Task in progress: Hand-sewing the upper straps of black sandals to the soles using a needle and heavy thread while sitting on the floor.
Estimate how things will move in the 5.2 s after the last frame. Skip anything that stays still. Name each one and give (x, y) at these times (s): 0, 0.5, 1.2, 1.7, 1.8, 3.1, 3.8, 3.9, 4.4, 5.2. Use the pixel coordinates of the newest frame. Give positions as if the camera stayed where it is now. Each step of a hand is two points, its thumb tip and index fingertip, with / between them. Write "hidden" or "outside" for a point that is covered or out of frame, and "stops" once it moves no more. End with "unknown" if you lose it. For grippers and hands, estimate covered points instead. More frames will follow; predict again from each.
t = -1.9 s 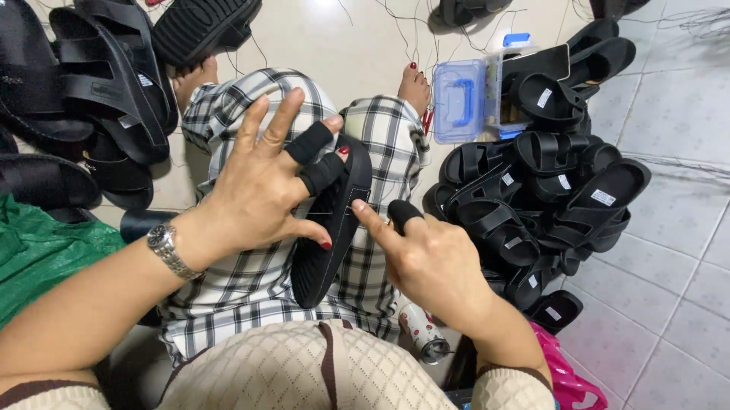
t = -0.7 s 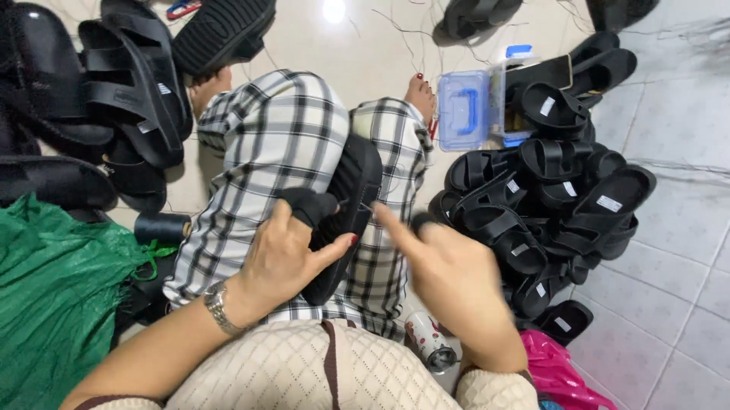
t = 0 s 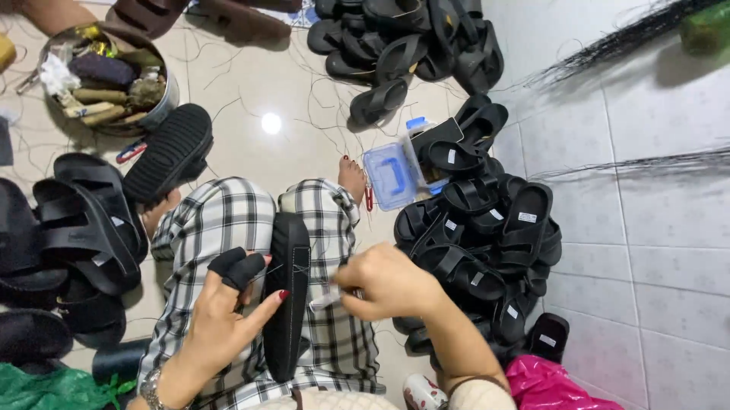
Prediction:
sewing awl with needle: (331, 300) (339, 287) (352, 269) (331, 252) (333, 250) (311, 259) (312, 258) (308, 258) (303, 259) (338, 273)
heavy sewing thread: (299, 264) hidden hidden hidden hidden (275, 269) (277, 265) stops
left hand: (275, 298)/(262, 258) (125, 250)/(70, 240) (247, 294)/(263, 262) (267, 304)/(242, 335) (244, 317)/(260, 307) (290, 294)/(279, 223) (292, 298)/(280, 223) (291, 297)/(281, 222) (266, 288)/(273, 274) (288, 302)/(265, 247)
right hand: (350, 296)/(362, 291) (411, 227)/(407, 224) (330, 273)/(325, 280) (307, 241)/(308, 252) (311, 238)/(317, 248) (335, 273)/(299, 252) (332, 269)/(303, 253) (320, 264)/(299, 251) (315, 268)/(311, 262) (320, 280)/(317, 269)

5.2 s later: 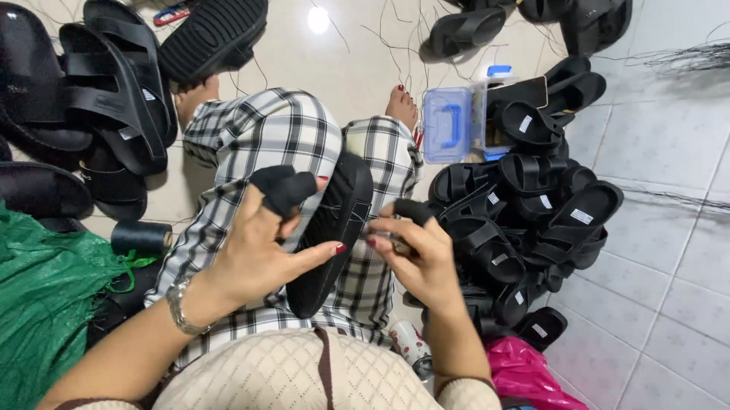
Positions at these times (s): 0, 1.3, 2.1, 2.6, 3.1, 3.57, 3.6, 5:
sewing awl with needle: (395, 240) (458, 230) (403, 197) (371, 210) (369, 204) (362, 207) (363, 205) (433, 230)
heavy sewing thread: (331, 210) (332, 203) (354, 208) (321, 208) (332, 207) (333, 200) stops
left hand: (331, 254)/(319, 186) (229, 181)/(217, 146) (313, 268)/(269, 281) (271, 195)/(239, 130) (338, 242)/(344, 166) (336, 237)/(334, 167) (336, 235)/(329, 168) (327, 234)/(318, 181)
right hand: (374, 243)/(371, 228) (444, 213)/(450, 196) (377, 178)/(373, 185) (391, 228)/(371, 201) (401, 237)/(368, 197) (366, 216)/(367, 197) (367, 217)/(371, 197) (403, 240)/(416, 241)

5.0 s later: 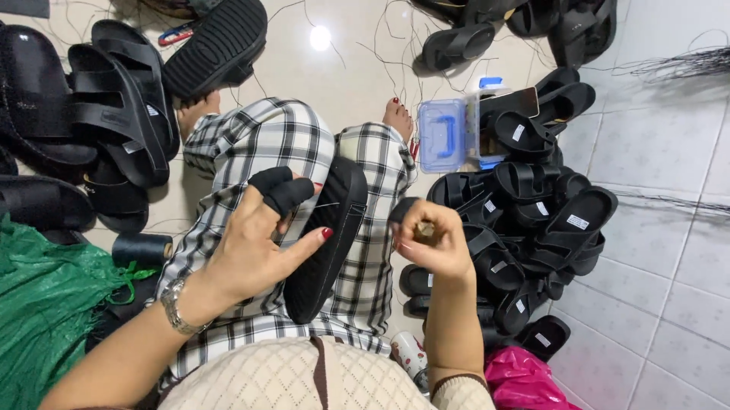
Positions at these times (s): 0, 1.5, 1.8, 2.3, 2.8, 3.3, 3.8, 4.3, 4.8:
sewing awl with needle: (424, 231) (423, 181) (429, 177) (364, 207) (361, 206) (359, 205) (358, 204) (357, 206) (372, 217)
heavy sewing thread: (331, 205) (348, 206) (339, 206) (324, 205) (320, 209) (325, 206) (330, 202) (327, 213) (337, 213)
left hand: (323, 237)/(313, 186) (331, 250)/(283, 248) (284, 258)/(262, 280) (325, 248)/(333, 151) (334, 246)/(325, 175) (330, 241)/(309, 184) (317, 209)/(321, 194) (318, 218)/(322, 203) (332, 245)/(322, 221)
right hand: (396, 241)/(409, 242) (407, 171)/(399, 180) (408, 159)/(405, 162) (391, 222)/(363, 199) (403, 225)/(360, 198) (378, 209)/(350, 187) (366, 215)/(359, 199) (374, 211)/(364, 204) (410, 241)/(374, 215)

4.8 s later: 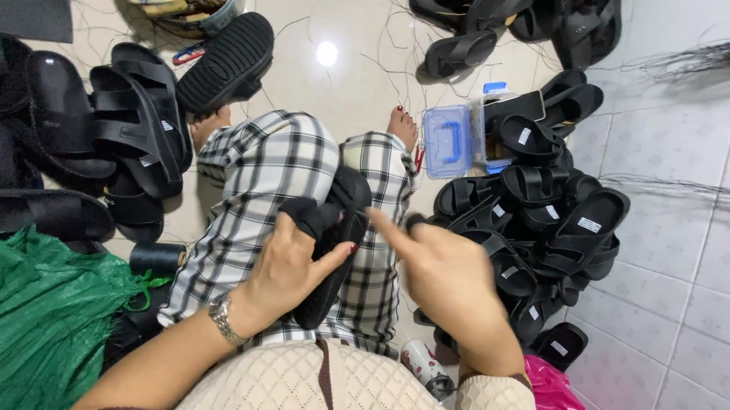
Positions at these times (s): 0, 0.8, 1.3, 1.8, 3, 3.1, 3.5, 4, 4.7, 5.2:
sewing awl with needle: (373, 224) (395, 239) (370, 236) (395, 221) (428, 172) (429, 221) (367, 214) (362, 211) (359, 215) (397, 234)
heavy sewing thread: (339, 220) (353, 220) (349, 221) (352, 210) hidden hidden (332, 209) hidden hidden (335, 208)
left hand: (337, 252)/(327, 228) (326, 238)/(327, 202) (310, 228)/(307, 198) (318, 240)/(291, 233) (260, 273)/(233, 291) (179, 222)/(148, 226) (330, 256)/(330, 170) (334, 252)/(330, 182) (339, 245)/(326, 227) (331, 251)/(318, 187)
right hand: (410, 247)/(375, 221) (390, 240)/(381, 224) (376, 237)/(369, 239) (415, 218)/(410, 205) (406, 172)/(409, 143) (415, 210)/(397, 181) (391, 230)/(364, 209) (370, 223)/(358, 201) (376, 226)/(361, 215) (370, 233)/(369, 232)

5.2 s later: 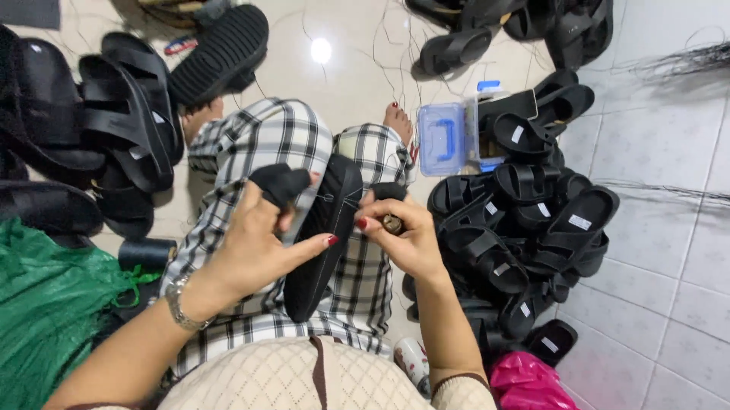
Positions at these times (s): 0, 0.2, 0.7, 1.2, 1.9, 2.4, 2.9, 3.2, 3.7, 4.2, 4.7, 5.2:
sewing awl with needle: (391, 223) (410, 238) (390, 228) (372, 219) (385, 240) (400, 224) (397, 253) (405, 259) stops
red thread snips: (413, 153) (413, 153) (413, 153) (413, 153) (413, 153) (413, 153) (413, 153) (413, 153) (404, 156) (419, 191) (416, 207) (356, 203)
heavy sewing thread: (328, 197) (343, 208) (321, 198) (330, 201) (343, 207) hidden hidden hidden hidden (327, 197) (344, 206) (356, 223)
left hand: (323, 241)/(311, 176) (323, 237)/(305, 197) (293, 204)/(284, 196) (300, 225)/(261, 217) (326, 216)/(283, 220) (290, 256)/(257, 280) (209, 178)/(199, 203) (238, 171)/(224, 137) (386, 95)/(395, 102) (287, 143)/(282, 127) (372, 238)/(364, 248) (394, 288)/(374, 298)
right hand: (363, 223)/(362, 222) (395, 250)/(390, 253) (430, 182)/(419, 172) (356, 225)/(366, 194) (366, 225)/(361, 234) (377, 216)/(373, 219) (399, 259)/(396, 255) (403, 211)/(402, 214) (400, 169)/(412, 157) (412, 200)/(414, 182) (417, 214)/(415, 187) (364, 211)/(364, 189)

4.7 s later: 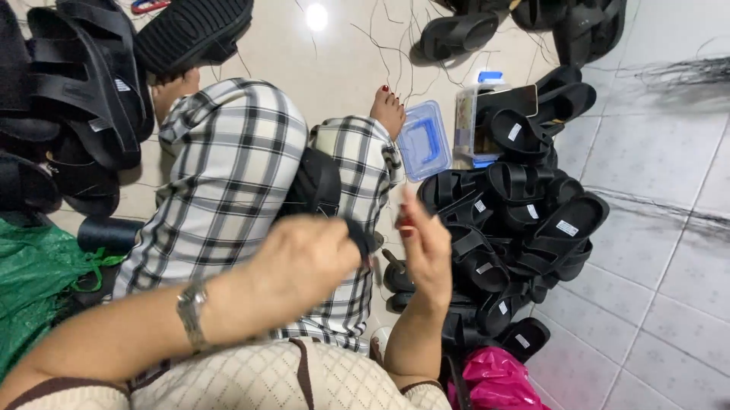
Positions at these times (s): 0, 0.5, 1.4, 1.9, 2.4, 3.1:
black sandal with stitching: (311, 191) (311, 191) (311, 191) (311, 191) (311, 191) (293, 217)
red thread snips: (405, 216) (338, 213) (329, 203) (313, 212) (370, 207) (399, 205)
heavy sewing thread: (325, 213) (338, 233) (336, 232) (292, 201) hidden hidden
left hand: (354, 250)/(344, 261) (374, 308)/(351, 318) (394, 345)/(366, 345) (280, 207)/(248, 205) (273, 209)/(256, 212) (294, 309)/(254, 251)
right hand: (406, 222)/(405, 195) (347, 221)/(349, 197) (341, 208)/(339, 190) (333, 214)/(339, 197) (335, 188)/(334, 192) (397, 206)/(404, 197)

